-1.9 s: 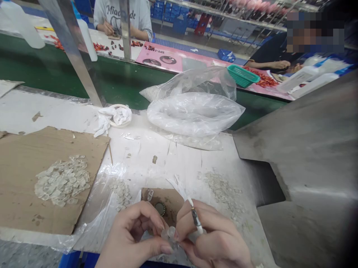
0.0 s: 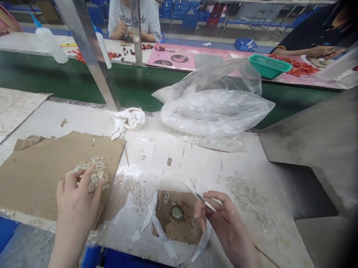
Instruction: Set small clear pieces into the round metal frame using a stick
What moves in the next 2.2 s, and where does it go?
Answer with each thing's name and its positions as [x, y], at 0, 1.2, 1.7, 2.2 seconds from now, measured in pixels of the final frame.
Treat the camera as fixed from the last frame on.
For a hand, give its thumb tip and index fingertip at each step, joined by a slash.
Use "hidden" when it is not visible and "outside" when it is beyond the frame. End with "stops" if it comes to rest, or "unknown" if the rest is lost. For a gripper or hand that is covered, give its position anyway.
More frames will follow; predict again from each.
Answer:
thin wooden brush with purple end: [238, 229] [234, 247] [250, 253] [274, 262]
clear plastic piece: hidden [167, 217] [178, 237] [180, 233]
left hand: [103, 177]/[100, 167] [163, 217]/[167, 211] [182, 242]/[186, 236] [173, 235]/[180, 230]
right hand: [230, 203]/[203, 199] [193, 219]/[191, 230] unknown

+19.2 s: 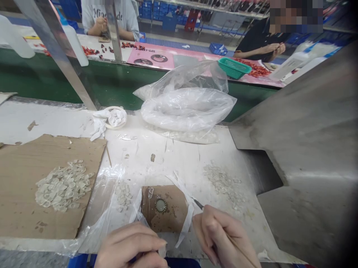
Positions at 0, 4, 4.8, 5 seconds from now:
thin wooden brush with purple end: [229, 232] [297, 214] [242, 209] [238, 220]
small clear insert: hidden hidden [209, 167] [202, 202]
right hand: [200, 211]/[208, 246] [226, 185]/[216, 192] [211, 166]/[214, 169] [205, 194]/[211, 208]

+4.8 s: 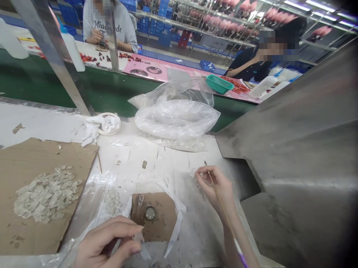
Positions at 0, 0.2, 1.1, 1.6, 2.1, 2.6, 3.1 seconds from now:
thin wooden brush with purple end: [225, 214] [219, 223] [195, 238] [187, 233] [179, 231] [178, 230] [189, 224]
clear plastic piece: hidden hidden [159, 246] [156, 247] [149, 248] [146, 241] hidden
small clear insert: [197, 174] [188, 207] [166, 248] [162, 251] hidden hidden hidden
right hand: [198, 173]/[201, 176] [192, 200]/[195, 212] [162, 245]/[181, 258] outside/[174, 237] [155, 256]/[167, 232] [154, 244]/[161, 227] [171, 196]/[164, 196]

